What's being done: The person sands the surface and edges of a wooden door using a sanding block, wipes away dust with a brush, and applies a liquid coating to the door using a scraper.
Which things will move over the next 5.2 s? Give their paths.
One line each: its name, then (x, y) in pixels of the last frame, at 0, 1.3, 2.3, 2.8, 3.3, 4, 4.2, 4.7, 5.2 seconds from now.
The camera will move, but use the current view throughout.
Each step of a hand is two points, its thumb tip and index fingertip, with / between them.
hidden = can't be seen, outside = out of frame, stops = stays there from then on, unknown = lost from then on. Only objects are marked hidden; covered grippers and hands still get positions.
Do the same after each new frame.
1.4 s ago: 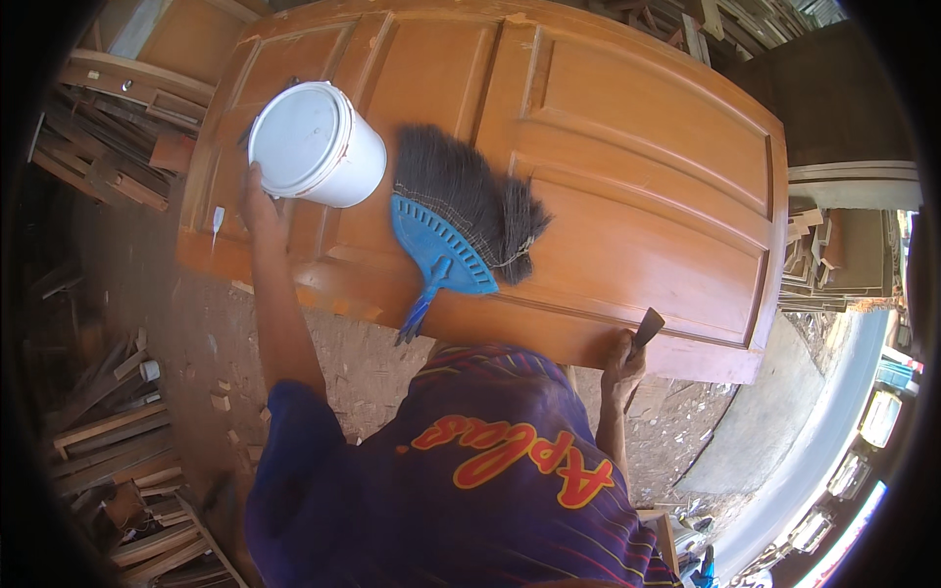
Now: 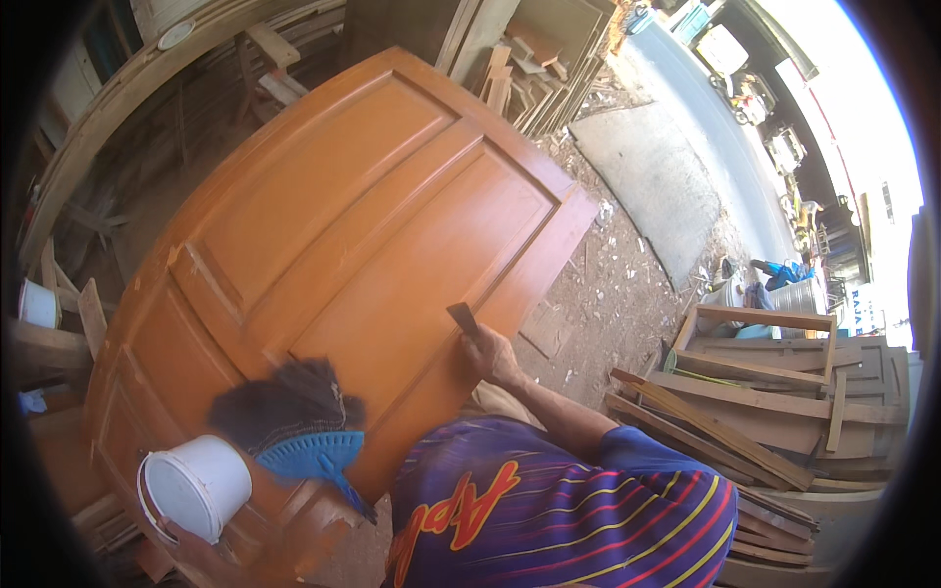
white plastic bucket with lid: (196, 490) (315, 414) (394, 294) (393, 315) (393, 315) (393, 315) hidden hidden hidden
metal scraper: (465, 320) (478, 323) (594, 302) (628, 215) (647, 214) (599, 131) (585, 132) (573, 91) (567, 89)
left hand: (162, 514)/(163, 516) (225, 465)/(258, 455) (368, 287)/(329, 287) (551, 228)/(532, 208) (536, 228)/(517, 212) (501, 156)/(478, 139) (489, 161)/(465, 143) (456, 151)/(441, 131) (452, 136)/(445, 121)
right hand: (465, 339)/(468, 330) (494, 337)/(488, 331) (602, 315)/(597, 308) (635, 229)/(626, 230) (651, 222)/(644, 227) (612, 141)/(605, 139) (603, 143)/(596, 143) (583, 97)/(576, 97) (578, 95)/(571, 95)

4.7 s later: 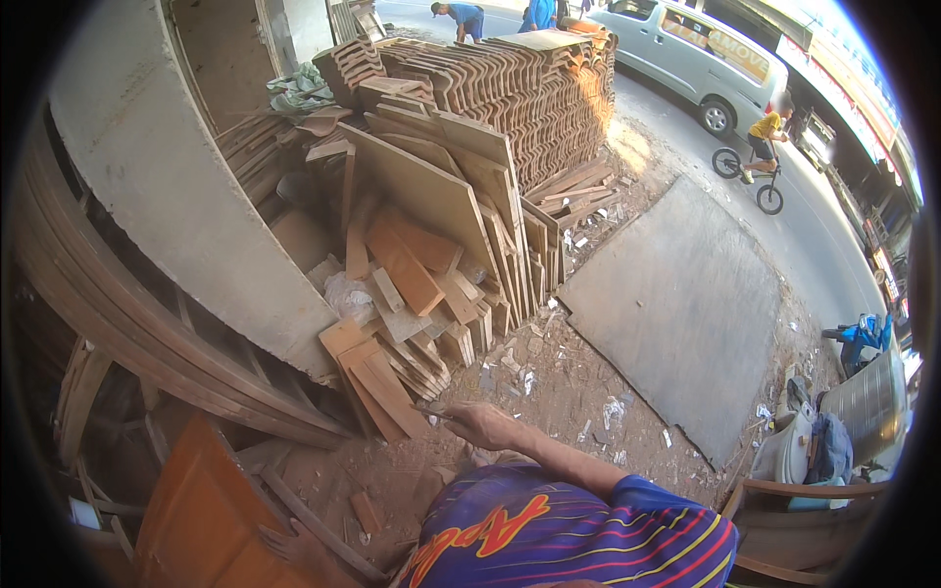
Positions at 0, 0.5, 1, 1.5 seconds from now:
metal scraper: (434, 413) (436, 396) (442, 389) (444, 396)
left hand: (293, 525)/(259, 523) (279, 517)/(249, 526) (270, 511)/(247, 518) (267, 511)/(249, 517)
right hand: (450, 428)/(446, 418) (453, 405)/(449, 399) stops

